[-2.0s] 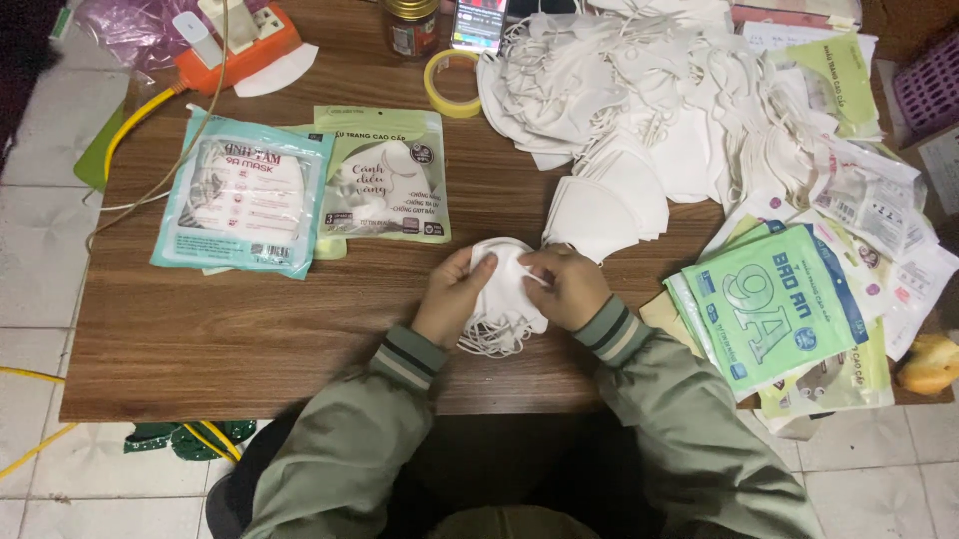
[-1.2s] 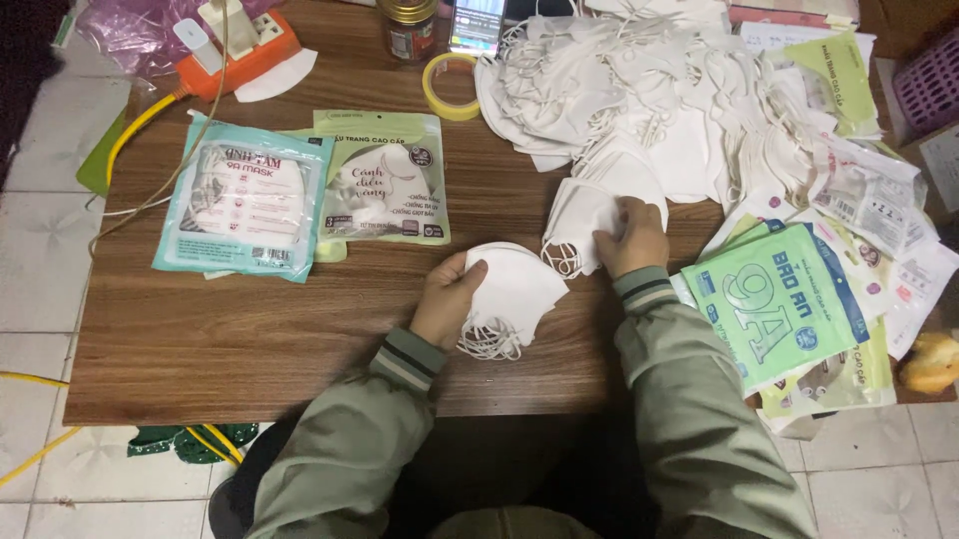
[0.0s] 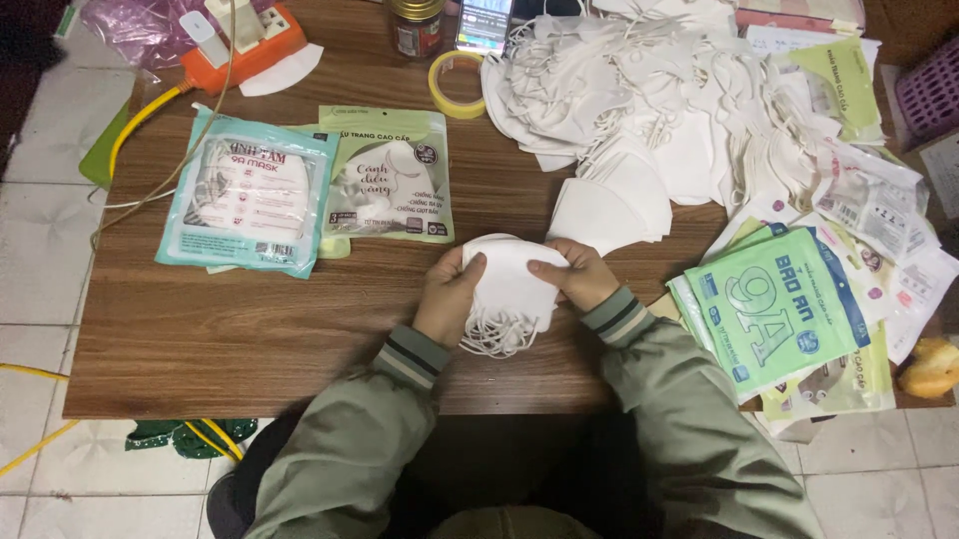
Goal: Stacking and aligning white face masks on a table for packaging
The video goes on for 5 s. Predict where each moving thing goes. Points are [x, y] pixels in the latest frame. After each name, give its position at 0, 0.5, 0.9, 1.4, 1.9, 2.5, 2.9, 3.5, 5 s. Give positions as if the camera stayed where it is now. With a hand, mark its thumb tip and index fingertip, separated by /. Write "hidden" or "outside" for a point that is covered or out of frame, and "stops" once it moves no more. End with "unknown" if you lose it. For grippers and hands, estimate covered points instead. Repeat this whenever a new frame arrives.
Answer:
white folded face mask: [598, 216] [589, 222] [600, 204] [514, 271] [514, 274] [514, 280] hidden hidden hidden
white folded face mask: hidden hidden hidden [594, 210] [594, 210] [587, 220] [550, 251] [462, 233] [503, 276]
white folded face mask: hidden hidden hidden hidden hidden hidden hidden [622, 203] [582, 230]
left hand: [486, 255]/[488, 246] [487, 253]/[491, 244] [484, 254]/[488, 244] [479, 246]/[486, 237] [488, 254]/[490, 240] [486, 268]/[501, 255] [493, 251]/[499, 246] [412, 202]/[431, 207] [483, 247]/[494, 240]
right hand: [528, 265]/[536, 261] [605, 234]/[629, 208] [616, 208]/[629, 206] [529, 269]/[540, 263] [550, 242]/[561, 229] [615, 212]/[627, 204] [572, 234]/[580, 235] [523, 271]/[539, 247] [616, 218]/[619, 211]

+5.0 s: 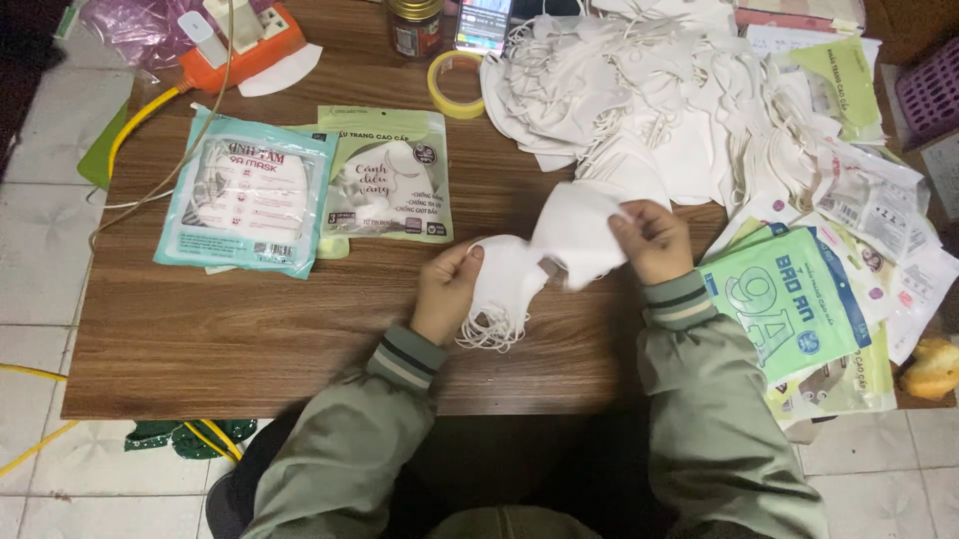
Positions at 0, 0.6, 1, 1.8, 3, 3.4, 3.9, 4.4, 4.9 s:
stack of white face masks: [496, 316] hidden hidden [489, 302] [586, 221] stops
white folded face mask: [581, 231] [524, 280] [522, 283] [455, 230] [471, 257] hidden hidden hidden hidden
white folded face mask: hidden hidden hidden hidden [533, 268] [512, 276] [508, 275] [501, 273] [499, 273]
left hand: [482, 247]/[493, 240] [488, 247]/[502, 241] [493, 252]/[506, 246] [411, 211]/[426, 202] [452, 230]/[468, 228] [475, 240]/[490, 235] stops
right hand: [616, 219]/[619, 212] [549, 257]/[549, 253] [543, 262]/[544, 257] [504, 301]/[519, 270] [565, 251]/[568, 242] [547, 257]/[550, 252] [555, 239]/[560, 229] [598, 238]/[618, 214] [609, 236]/[623, 200]

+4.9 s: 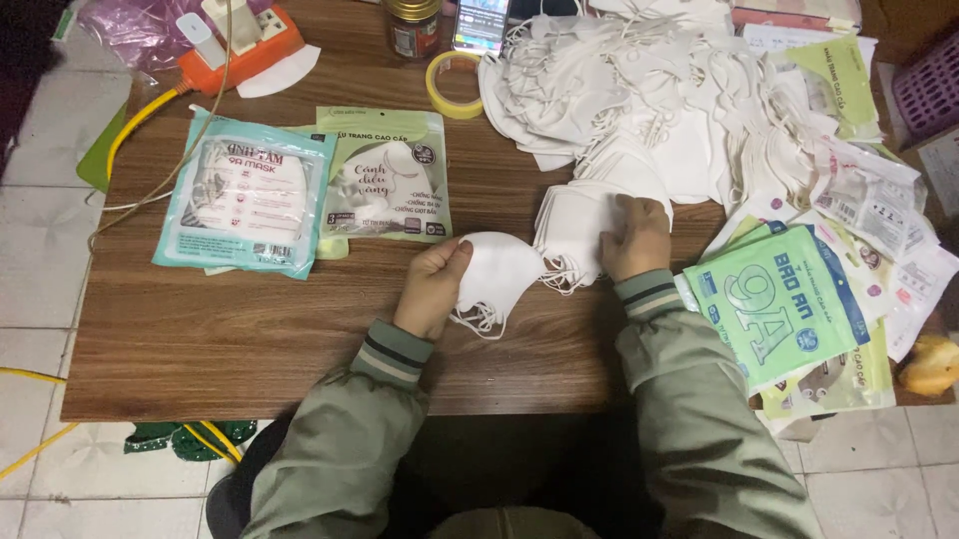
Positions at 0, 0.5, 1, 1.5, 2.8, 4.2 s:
white folded face mask: [498, 273] [495, 269] [492, 268] [481, 262] hidden hidden
white folded face mask: [580, 223] [580, 223] [579, 226] [554, 245] [505, 276] hidden
white folded face mask: hidden hidden hidden hidden [580, 224] [516, 282]
right hand: [607, 234]/[620, 199] [606, 237]/[620, 214] [613, 225]/[623, 216] [586, 226]/[590, 219] [593, 237]/[614, 201] [537, 252]/[542, 251]

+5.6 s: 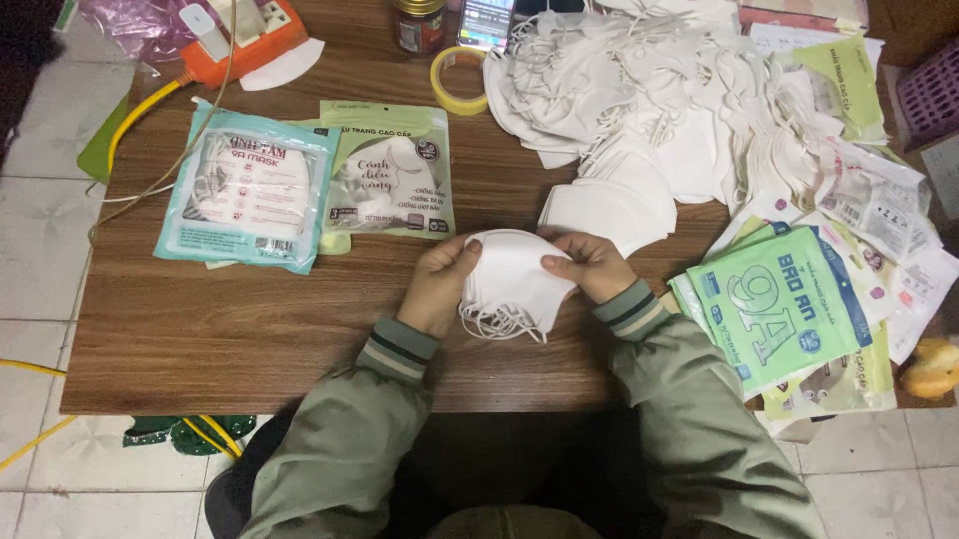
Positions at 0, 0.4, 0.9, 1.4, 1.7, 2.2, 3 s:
white folded face mask: [590, 211] [590, 211] [590, 211] [590, 211] [581, 222] [529, 267] [514, 278]
left hand: [481, 240]/[490, 234] [485, 247]/[486, 223] [489, 267]/[497, 247] [492, 264]/[497, 247] [487, 261]/[492, 245] [491, 241]/[495, 243] [483, 252]/[489, 257]
right hand: [540, 255]/[546, 250] [538, 260]/[543, 258] [577, 225]/[588, 211] [598, 235]/[625, 200] [608, 220]/[617, 215] [548, 241]/[555, 235] [592, 233]/[613, 199]

